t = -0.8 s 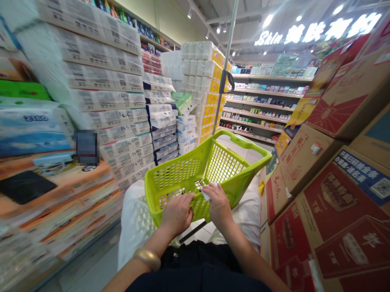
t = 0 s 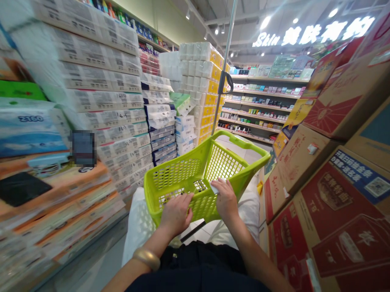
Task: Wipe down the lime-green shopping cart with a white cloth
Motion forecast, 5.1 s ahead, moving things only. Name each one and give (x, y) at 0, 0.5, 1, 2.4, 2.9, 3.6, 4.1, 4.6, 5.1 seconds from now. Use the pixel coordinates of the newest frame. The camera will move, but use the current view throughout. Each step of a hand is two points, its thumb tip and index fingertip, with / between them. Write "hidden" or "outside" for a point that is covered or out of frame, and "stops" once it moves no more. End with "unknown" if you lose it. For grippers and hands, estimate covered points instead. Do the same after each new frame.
white cloth: (214, 188) (209, 191) (211, 191) (217, 192) (212, 196) (229, 188) stops
left hand: (188, 209)/(193, 196) (190, 208)/(196, 194) (190, 206)/(195, 194) (180, 200)/(184, 197) (188, 202)/(190, 193) (195, 209)/(201, 193) stops
right hand: (218, 194)/(207, 186) (218, 194)/(206, 187) (220, 194)/(209, 186) (225, 194)/(213, 186) (223, 199)/(209, 190) (237, 193)/(225, 183) stops

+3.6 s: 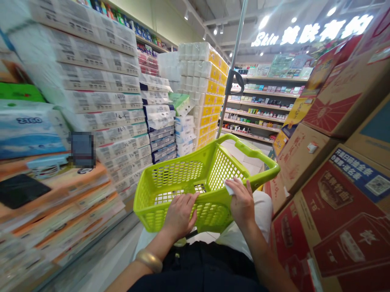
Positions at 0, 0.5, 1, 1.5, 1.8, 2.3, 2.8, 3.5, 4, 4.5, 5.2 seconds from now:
white cloth: (229, 188) (229, 188) (231, 187) (230, 188) (224, 192) (219, 193) (220, 194) (238, 185) (237, 185) (238, 184) (224, 191)
right hand: (237, 193)/(225, 183) (235, 193)/(223, 183) (237, 192)/(225, 182) (237, 193)/(225, 184) (232, 195)/(220, 186) (229, 196)/(217, 187) (231, 197)/(218, 188) (243, 190)/(232, 180) (242, 191)/(229, 181) (242, 189)/(230, 180) (234, 192)/(222, 185)

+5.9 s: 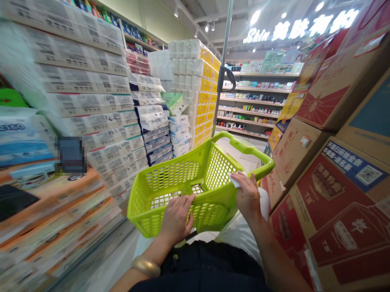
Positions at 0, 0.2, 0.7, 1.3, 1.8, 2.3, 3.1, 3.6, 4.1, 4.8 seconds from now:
lime-green shopping cart: (198, 184) (198, 184) (206, 181) (209, 181) (209, 181) (210, 180) (207, 179) (206, 179) (201, 170) (197, 169)
white cloth: (235, 180) (229, 184) (241, 176) (241, 180) (260, 173) (267, 171) (264, 170) (266, 167) (237, 173) (233, 187)
left hand: (190, 212)/(196, 195) (190, 212)/(196, 195) (202, 211)/(206, 192) (192, 201)/(198, 188) (194, 201)/(199, 189) (194, 199)/(199, 188) (192, 193)/(194, 187) (187, 186)/(187, 184) (232, 188)/(232, 174) (210, 193)/(213, 186)
right hand: (241, 186)/(228, 178) (235, 188)/(223, 180) (248, 183)/(236, 175) (248, 185)/(235, 177) (264, 179)/(253, 170) (268, 177)/(258, 167) (268, 175)/(257, 167) (269, 172)/(258, 164) (244, 177)/(230, 172) (236, 190)/(224, 182)

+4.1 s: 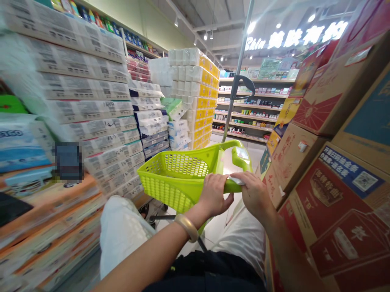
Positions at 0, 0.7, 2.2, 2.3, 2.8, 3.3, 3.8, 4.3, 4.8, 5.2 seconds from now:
lime-green shopping cart: (200, 176) (196, 176) (195, 176) (195, 176) (196, 178) (201, 177) (204, 174) (209, 176) stops
white cloth: (236, 179) (231, 194) (221, 201) (218, 205) (220, 200) (224, 192) (234, 182) (239, 175) (233, 170) (232, 173)
left hand: (231, 195)/(231, 180) (209, 200)/(212, 192) (200, 197)/(202, 196) (199, 196)/(201, 197) (192, 195)/(194, 201) (183, 189)/(186, 199) (217, 198)/(216, 172) (216, 208)/(205, 200) (212, 208)/(204, 198) (208, 206)/(200, 198)
right hand: (243, 183)/(229, 178) (235, 197)/(223, 189) (229, 201)/(214, 195) (225, 203)/(210, 198) (227, 200)/(212, 195) (232, 195)/(217, 189) (240, 187)/(227, 179) (242, 180)/(230, 173) (237, 174)/(226, 170) (236, 177)/(223, 171)

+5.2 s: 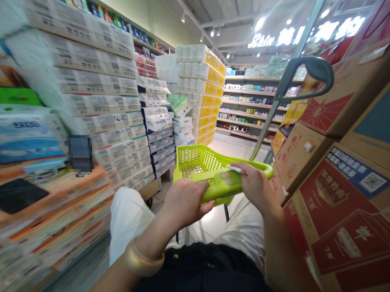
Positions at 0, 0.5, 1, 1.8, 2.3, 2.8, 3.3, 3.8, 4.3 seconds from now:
white cloth: (236, 170) (244, 176) (243, 178) (231, 187) (237, 186) (245, 178) (240, 174) (228, 168) (233, 166)
right hand: (240, 174)/(227, 167) (248, 181)/(234, 171) (246, 185)/(234, 173) (238, 193)/(225, 181) (244, 193)/(231, 181) (247, 184)/(238, 174) (241, 179)/(231, 170) (230, 170)/(219, 167) (234, 168)/(223, 167)

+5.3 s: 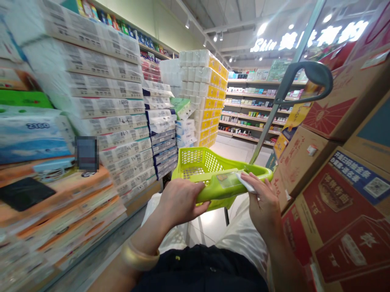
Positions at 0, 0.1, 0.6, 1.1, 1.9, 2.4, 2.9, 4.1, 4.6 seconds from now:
white cloth: (246, 182) (244, 184) (240, 184) (230, 189) (250, 183) (241, 185) (238, 187) (251, 184) (250, 186)
left hand: (207, 202)/(198, 196) (207, 202)/(198, 196) (207, 202)/(199, 195) (207, 201)/(198, 196) (208, 201)/(199, 196) (208, 201)/(199, 196) (208, 201)/(199, 196) (189, 180)/(189, 180) (231, 194)/(225, 168)
right hand: (249, 189)/(238, 178) (248, 191)/(237, 179) (246, 192)/(234, 180) (241, 194)/(228, 184) (252, 190)/(241, 179) (245, 194)/(233, 181) (245, 196)/(232, 183) (254, 188)/(245, 178) (252, 189)/(243, 180)

